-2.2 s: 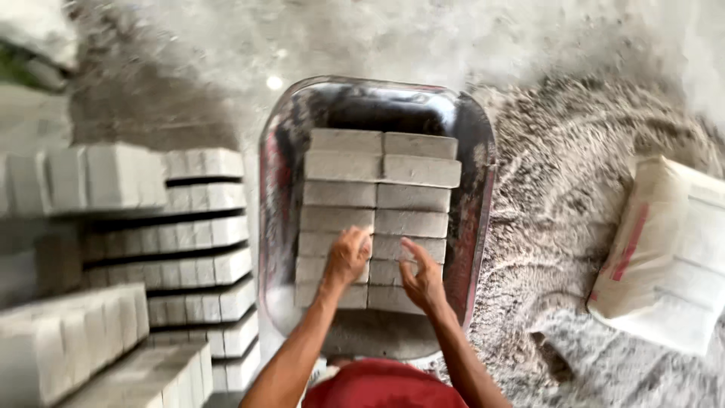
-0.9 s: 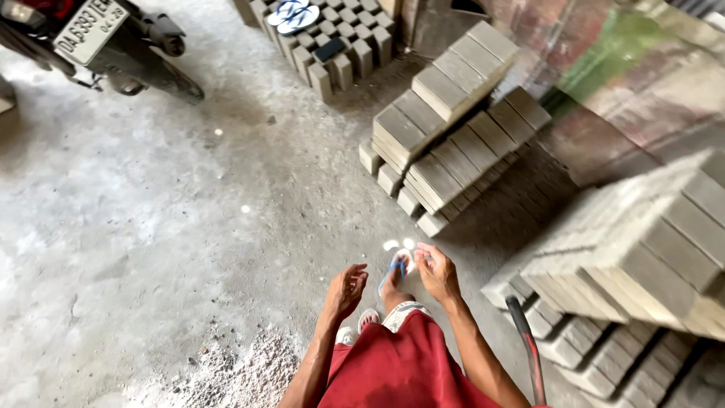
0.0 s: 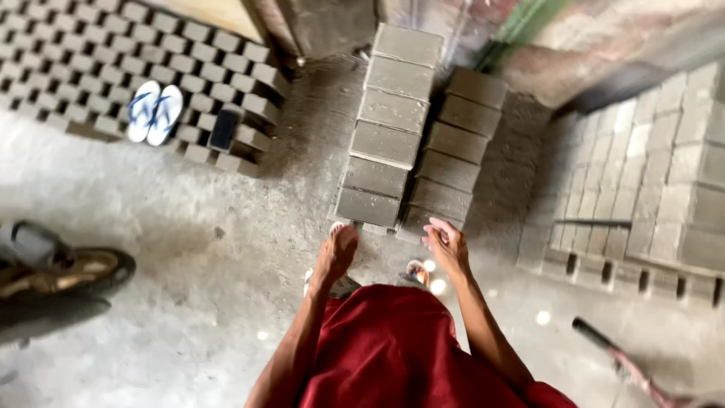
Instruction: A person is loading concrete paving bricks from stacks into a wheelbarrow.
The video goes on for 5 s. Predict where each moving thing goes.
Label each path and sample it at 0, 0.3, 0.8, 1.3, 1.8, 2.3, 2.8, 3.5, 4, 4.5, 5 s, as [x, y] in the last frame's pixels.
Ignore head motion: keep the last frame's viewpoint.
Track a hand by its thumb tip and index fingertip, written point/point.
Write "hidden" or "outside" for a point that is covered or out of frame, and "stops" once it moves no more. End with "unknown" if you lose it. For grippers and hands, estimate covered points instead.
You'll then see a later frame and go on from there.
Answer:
gray concrete paving brick: [384, 145] [384, 145] [386, 141] [377, 188] [375, 179] [389, 245] [522, 396] outside outside outside outside
left hand: [358, 239]/[352, 225] [345, 173]/[338, 163] [361, 133]/[354, 133] [356, 165]/[350, 179] [358, 185]/[373, 160] [372, 243]/[391, 231] [501, 378]/[540, 392] outside outside outside outside
right hand: [429, 230]/[429, 220] [411, 188]/[417, 183] [409, 146]/[418, 153] [403, 175]/[404, 192] [378, 191]/[384, 160] [387, 261]/[399, 237] outside/[546, 407] outside outside outside outside

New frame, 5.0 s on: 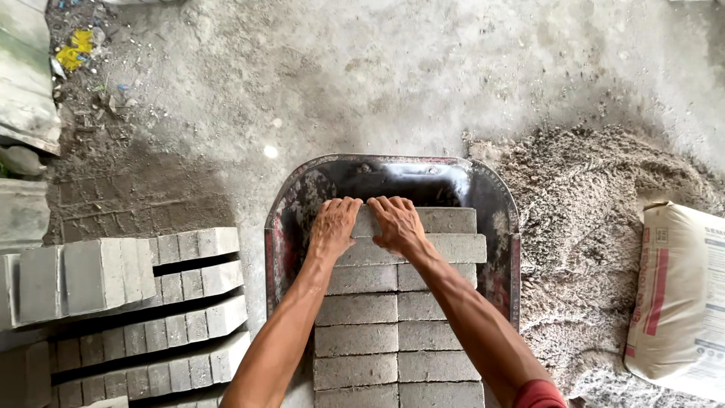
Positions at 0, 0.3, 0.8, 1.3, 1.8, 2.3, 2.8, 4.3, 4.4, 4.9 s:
gray concrete paving brick: [365, 221] [360, 215] [355, 208] stops
left hand: [349, 242]/[358, 206] [344, 238]/[353, 203] [347, 257]/[339, 216] outside outside outside outside outside outside outside
right hand: [377, 242]/[372, 205] [371, 238]/[367, 203] [372, 269]/[381, 222] outside outside outside outside outside outside outside

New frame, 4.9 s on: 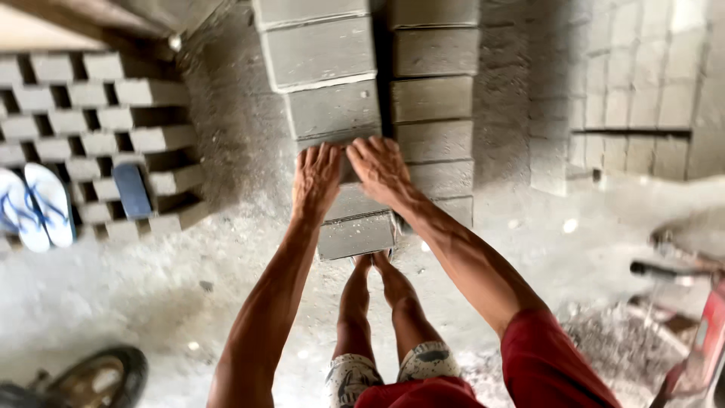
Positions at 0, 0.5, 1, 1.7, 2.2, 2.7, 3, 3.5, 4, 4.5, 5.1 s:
gray concrete paving brick: [349, 162] [519, 352] outside outside outside outside outside outside outside outside outside
left hand: [329, 184]/[335, 156] [483, 355]/[525, 325] outside outside outside outside outside outside outside outside outside
right hand: [363, 180]/[351, 150] [519, 387]/[543, 352] outside outside outside outside outside outside outside outside outside

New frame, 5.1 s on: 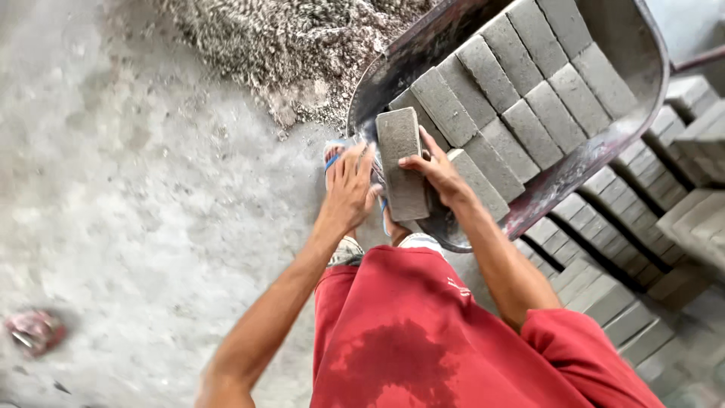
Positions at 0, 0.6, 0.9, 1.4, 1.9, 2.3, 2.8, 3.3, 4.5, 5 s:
gray concrete paving brick: [402, 164] [400, 135] [417, 121] [427, 128] [433, 127] [433, 127] [433, 127] [433, 127] hidden hidden
left hand: [382, 184]/[373, 144] [367, 137]/[398, 123] [388, 128]/[418, 106] [397, 132]/[428, 114] [422, 136]/[461, 98] [490, 248]/[495, 252] [600, 341]/[610, 336] [701, 292]/[708, 285] outside outside
right hand: [392, 159]/[415, 124] [391, 161]/[412, 120] [407, 142]/[428, 107] [421, 146]/[438, 116] [422, 160]/[453, 137] [502, 291]/[522, 289] [604, 356]/[612, 347] [691, 326]/[698, 317] outside outside

